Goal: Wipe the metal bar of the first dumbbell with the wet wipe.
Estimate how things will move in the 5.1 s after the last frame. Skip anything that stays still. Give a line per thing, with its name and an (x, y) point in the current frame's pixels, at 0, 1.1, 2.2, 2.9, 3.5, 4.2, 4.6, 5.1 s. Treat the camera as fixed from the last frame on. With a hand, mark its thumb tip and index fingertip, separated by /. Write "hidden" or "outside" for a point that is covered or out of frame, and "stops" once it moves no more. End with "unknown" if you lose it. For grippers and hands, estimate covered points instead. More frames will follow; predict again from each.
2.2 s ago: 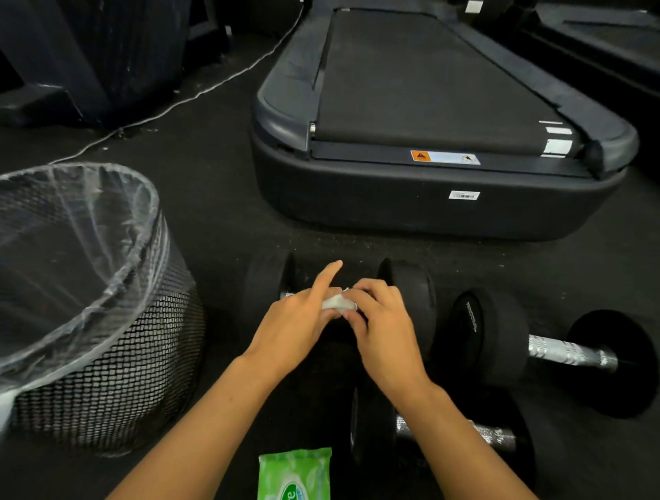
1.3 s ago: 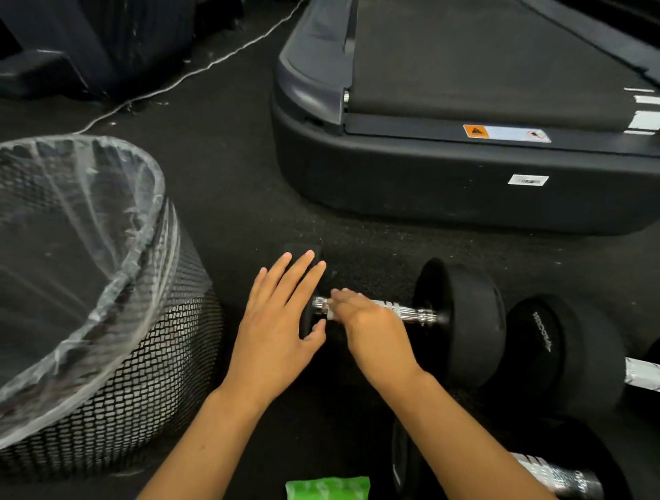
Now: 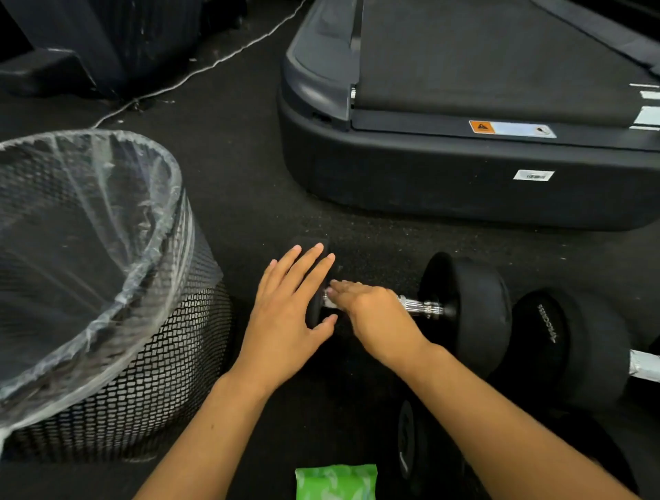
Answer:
white wet wipe: (330, 299) (330, 300) (349, 295) (356, 299) (360, 296) (336, 298) (360, 302) (378, 309)
left hand: (335, 315)/(331, 249) (337, 322)/(330, 248) (336, 326)/(330, 248) (336, 325)/(329, 250) (335, 325)/(330, 250) (336, 323)/(329, 248) (337, 324)/(330, 249) (361, 328)/(336, 250)
right hand: (346, 305)/(323, 280) (350, 313)/(328, 280) (361, 297)/(345, 272) (368, 310)/(355, 285) (372, 302)/(359, 295) (358, 321)/(341, 302) (385, 320)/(360, 296) (391, 325)/(373, 307)

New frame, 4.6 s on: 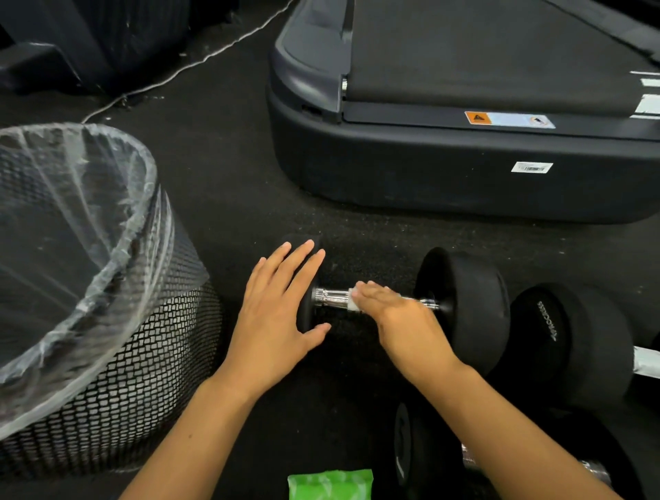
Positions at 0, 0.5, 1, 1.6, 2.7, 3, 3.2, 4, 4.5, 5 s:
white wet wipe: (354, 301) (371, 309) (411, 291) (403, 305) (426, 309) (428, 311) (420, 290) (428, 314) (427, 307) (404, 301)
left hand: (329, 325)/(320, 247) (353, 330)/(326, 248) (398, 293)/(401, 270) (395, 309)/(409, 292) (415, 314)/(422, 295) (416, 305)/(425, 294) (417, 284)/(409, 293) (418, 313)/(424, 298) (426, 308)/(425, 302) (405, 305)/(405, 289)
right hand: (379, 319)/(353, 295) (385, 325)/(366, 307) (442, 283)/(437, 251) (449, 278)/(458, 249) (451, 283)/(458, 253) stops

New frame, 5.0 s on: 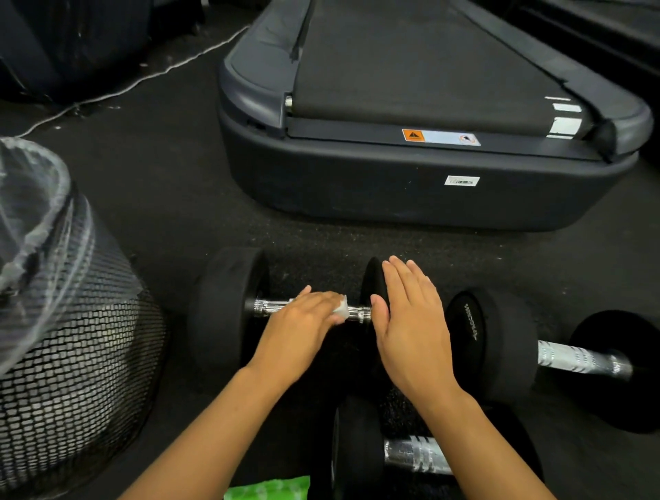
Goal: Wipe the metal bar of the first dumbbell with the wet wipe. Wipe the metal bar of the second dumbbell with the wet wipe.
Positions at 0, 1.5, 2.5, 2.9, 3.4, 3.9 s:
white wet wipe: (341, 308) hidden (393, 445) (386, 434) (386, 447) (396, 462)
left hand: (341, 311)/(344, 296) outside/(385, 406) outside/(389, 405) stops
right hand: (377, 292)/(387, 262) (406, 451)/(385, 432) (399, 439)/(394, 449) (392, 428)/(382, 426) (398, 463)/(389, 431) (417, 469)/(400, 439)

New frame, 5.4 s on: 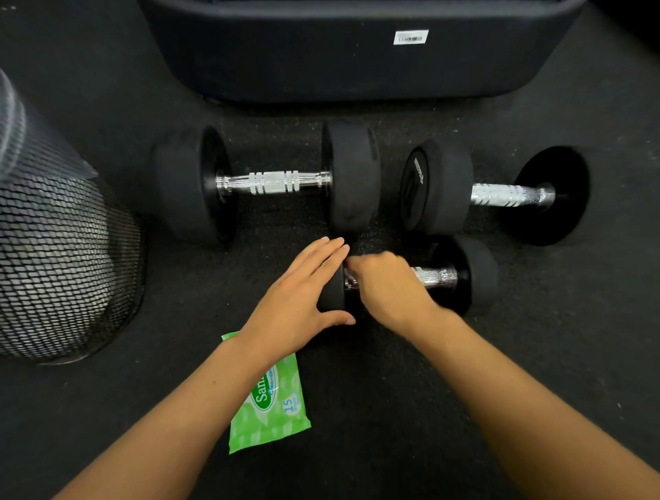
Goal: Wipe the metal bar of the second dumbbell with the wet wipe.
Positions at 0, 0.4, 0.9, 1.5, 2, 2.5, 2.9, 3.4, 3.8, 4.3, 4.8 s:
white wet wipe: (350, 274) (353, 282) (350, 273) (348, 280) (348, 270) (354, 278) (356, 270) (368, 269) (352, 280) (370, 270) (367, 286)
right hand: (355, 271)/(349, 271) (370, 294)/(355, 272) (356, 275)/(349, 275) (352, 304)/(348, 278) (361, 277)/(350, 275) (356, 280)/(354, 283) (356, 262)/(366, 277) (369, 260)/(375, 273) (368, 295)/(352, 271) (376, 264)/(378, 275) (393, 293)/(371, 272)

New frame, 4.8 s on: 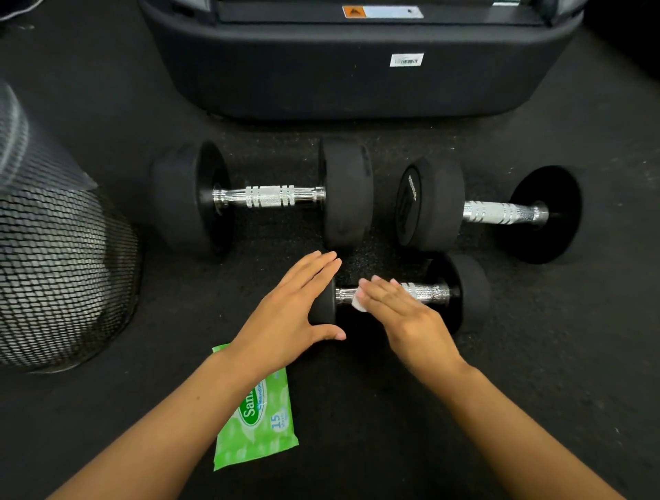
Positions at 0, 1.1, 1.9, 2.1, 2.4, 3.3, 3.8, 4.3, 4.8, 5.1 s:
white wet wipe: (359, 301) (358, 287) (357, 283) (347, 298) (382, 297) (408, 296) (402, 296) (410, 291) stops
left hand: (346, 333)/(342, 254) (345, 332)/(342, 253) (346, 333)/(342, 253) (347, 333)/(342, 253) (395, 334)/(382, 262) (392, 304)/(399, 287) (392, 313)/(396, 291) (400, 297)/(410, 283) (398, 302)/(404, 283) (401, 294)/(405, 274)
right hand: (384, 308)/(363, 287) (367, 285)/(355, 288) (360, 283)/(362, 294) (372, 315)/(347, 297) (399, 305)/(382, 290) (446, 294)/(463, 254) stops

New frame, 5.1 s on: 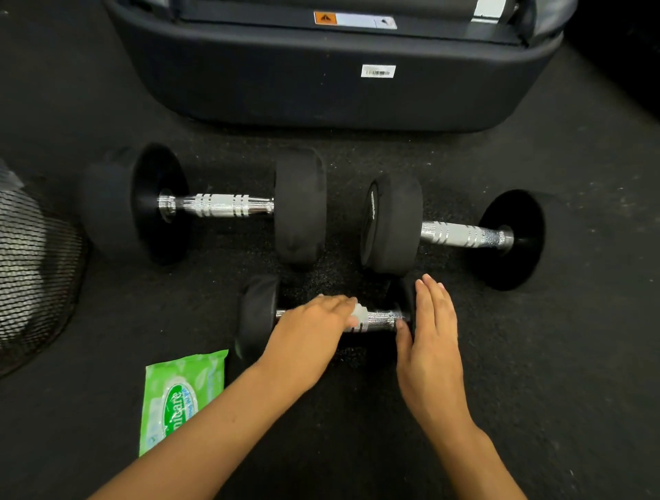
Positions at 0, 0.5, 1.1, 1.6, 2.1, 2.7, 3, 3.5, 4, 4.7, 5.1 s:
white wet wipe: (358, 313) (364, 304) (369, 326) (371, 323) (365, 305) (352, 319) (357, 303) (363, 318) (352, 307) (317, 314) (302, 321)
left hand: (352, 318)/(360, 296) (351, 310)/(362, 302) (348, 331)/(364, 309) (354, 326)/(367, 310) (357, 302)/(355, 298) (336, 336)/(347, 316) (349, 315)/(352, 305) (352, 331)/(365, 303) (320, 354)/(315, 273) (288, 372)/(292, 277) (291, 365)/(294, 275)
right hand: (399, 320)/(417, 278) (400, 318)/(416, 277) (399, 320)/(415, 278) (399, 320)/(415, 279) (399, 320)/(416, 278) (398, 321)/(416, 278) (398, 320)/(414, 277) (396, 318)/(416, 275) (364, 326)/(360, 296) (327, 326)/(315, 308) (313, 328)/(306, 310)

